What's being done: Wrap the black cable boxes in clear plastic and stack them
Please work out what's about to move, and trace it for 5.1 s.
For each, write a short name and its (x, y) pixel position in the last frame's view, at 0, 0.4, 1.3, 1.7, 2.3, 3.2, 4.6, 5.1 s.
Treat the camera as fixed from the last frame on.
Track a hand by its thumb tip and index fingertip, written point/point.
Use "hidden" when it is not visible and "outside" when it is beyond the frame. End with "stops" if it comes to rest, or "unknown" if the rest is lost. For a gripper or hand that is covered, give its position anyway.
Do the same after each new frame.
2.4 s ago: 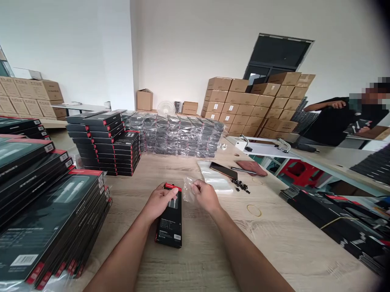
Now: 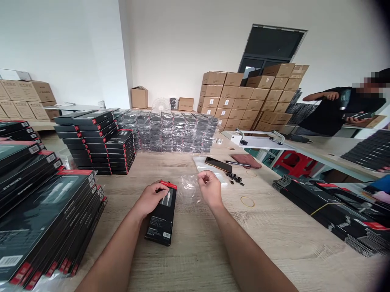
black cable box with red top: (162, 213) (166, 225) (166, 218) (167, 214) (171, 203) (177, 196) (44, 206) (21, 204)
clear plastic sleeve: (189, 191) (181, 185) (180, 177) (177, 176) (172, 171) (177, 192) (28, 238) (4, 237)
left hand: (170, 191)/(168, 189) (176, 203)/(175, 192) (176, 197)/(172, 186) (174, 191)/(174, 184) (170, 181)/(166, 175) (174, 207)/(174, 197) unknown
right hand: (197, 179)/(196, 178) (182, 187)/(182, 189) (184, 186)/(179, 185) (188, 188)/(187, 190) (186, 177)/(187, 182) (183, 219)/(176, 205) (47, 199)/(72, 185) (6, 258)/outside

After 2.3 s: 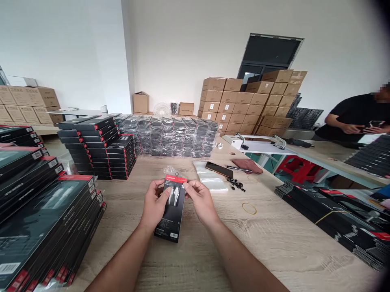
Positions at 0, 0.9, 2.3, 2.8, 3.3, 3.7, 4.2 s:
black cable box with red top: (171, 209) (177, 202) (45, 211) (22, 208) (27, 210) stops
black cable box with red top: (121, 142) (121, 142) (121, 142) (121, 142) (121, 142) (136, 147) (151, 198)
clear plastic sleeve: (172, 176) (177, 198) (28, 243) (5, 242) (11, 231) stops
left hand: (171, 187)/(166, 180) (173, 214)/(174, 204) unknown
right hand: (186, 183)/(187, 188) (182, 227)/(176, 211) (49, 204)/(73, 190) (5, 264)/outside (95, 154)/(95, 139) (133, 154)/(129, 146) (159, 219)/(148, 208)

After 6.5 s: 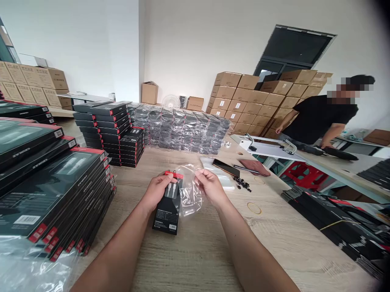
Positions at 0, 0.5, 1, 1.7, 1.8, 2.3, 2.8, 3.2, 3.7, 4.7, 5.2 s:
black cable box with red top: (169, 203) (170, 210) (166, 212) (169, 214) (169, 214) (168, 213) (170, 214) (172, 223) (173, 225) (174, 226) (174, 232)
clear plastic sleeve: (190, 191) (195, 185) (201, 166) (178, 191) (178, 192) (182, 192) (192, 185) (187, 185) (186, 184) (189, 184) (189, 190)
left hand: (173, 174)/(177, 182) (179, 180)/(185, 186) (167, 171)/(177, 188) (181, 185)/(182, 188) (183, 188)/(181, 191) (180, 189)/(178, 192) (177, 190)/(177, 181) (183, 200)/(182, 192) (184, 203)/(185, 196) (186, 204)/(182, 193) (188, 212)/(190, 195)
right hand: (194, 172)/(196, 179) (199, 158)/(202, 158) (200, 158)/(200, 158) (183, 193)/(182, 192) (181, 192)/(181, 194) (188, 190)/(187, 187) (198, 180)/(195, 180) (190, 184)/(186, 184) (187, 189)/(182, 191) (194, 182)/(191, 186) (193, 185)/(190, 186)

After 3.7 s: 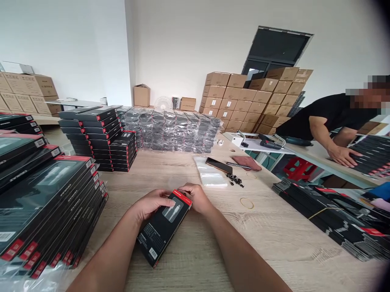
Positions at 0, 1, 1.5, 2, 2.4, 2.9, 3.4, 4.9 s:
black cable box with red top: (164, 227) (165, 227) (165, 233) (166, 228) (168, 227) (166, 219) (167, 214) (184, 194)
clear plastic sleeve: (178, 185) (181, 185) (180, 191) (178, 183) (177, 182) (177, 179) (176, 176) (183, 191)
left hand: (175, 204)/(177, 196) (177, 204)/(175, 193) (180, 212)/(182, 195) (177, 207)/(173, 190) (179, 205)/(173, 189) (174, 196)/(172, 186) (171, 190)/(171, 182) (179, 209)/(180, 198)
right hand: (180, 189)/(175, 192) (185, 182)/(184, 186) (185, 185)/(183, 186) (185, 188)/(180, 187) (180, 185)/(176, 188) (187, 187)/(181, 184) (187, 189)/(186, 192) (186, 205)/(181, 189)

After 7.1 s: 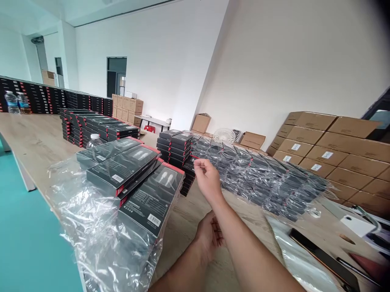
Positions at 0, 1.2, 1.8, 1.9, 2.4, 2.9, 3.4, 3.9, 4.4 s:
black cable box with red top: (190, 164) (221, 274) outside outside (219, 287) (216, 285) outside outside outside
clear plastic sleeve: hidden hidden (292, 238) (280, 239) (249, 257) (254, 254) (265, 247) (257, 253) (257, 251)

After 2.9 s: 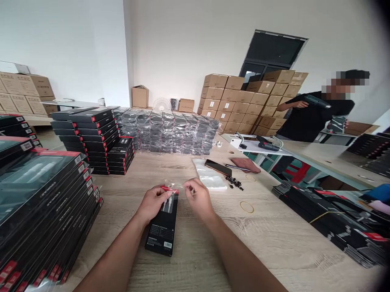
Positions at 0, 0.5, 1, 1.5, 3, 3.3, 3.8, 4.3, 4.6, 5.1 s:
black cable box with red top: (163, 221) (169, 235) (166, 229) (165, 227) (164, 225) (164, 226) (164, 225) (167, 224) (174, 215) (180, 201)
clear plastic sleeve: (174, 187) (182, 179) (177, 186) (177, 184) (176, 184) (176, 184) (174, 184) (175, 186) (179, 184) (176, 167)
left hand: (173, 191)/(172, 196) (178, 204)/(180, 195) (176, 201)/(170, 191) (174, 199)/(172, 187) (173, 196)/(172, 192) (174, 197)/(174, 193) (173, 196)/(174, 192) (171, 196)/(168, 191) (172, 194)/(169, 191) (172, 187)/(164, 177)
right hand: (189, 188)/(184, 187) (187, 190)/(184, 191) (185, 189)/(181, 190) (182, 190)/(177, 190) (186, 202)/(183, 196) (185, 192)/(185, 194) (189, 192)/(187, 195) (188, 198)/(186, 199) (191, 196)/(187, 195) (191, 184)/(193, 186)

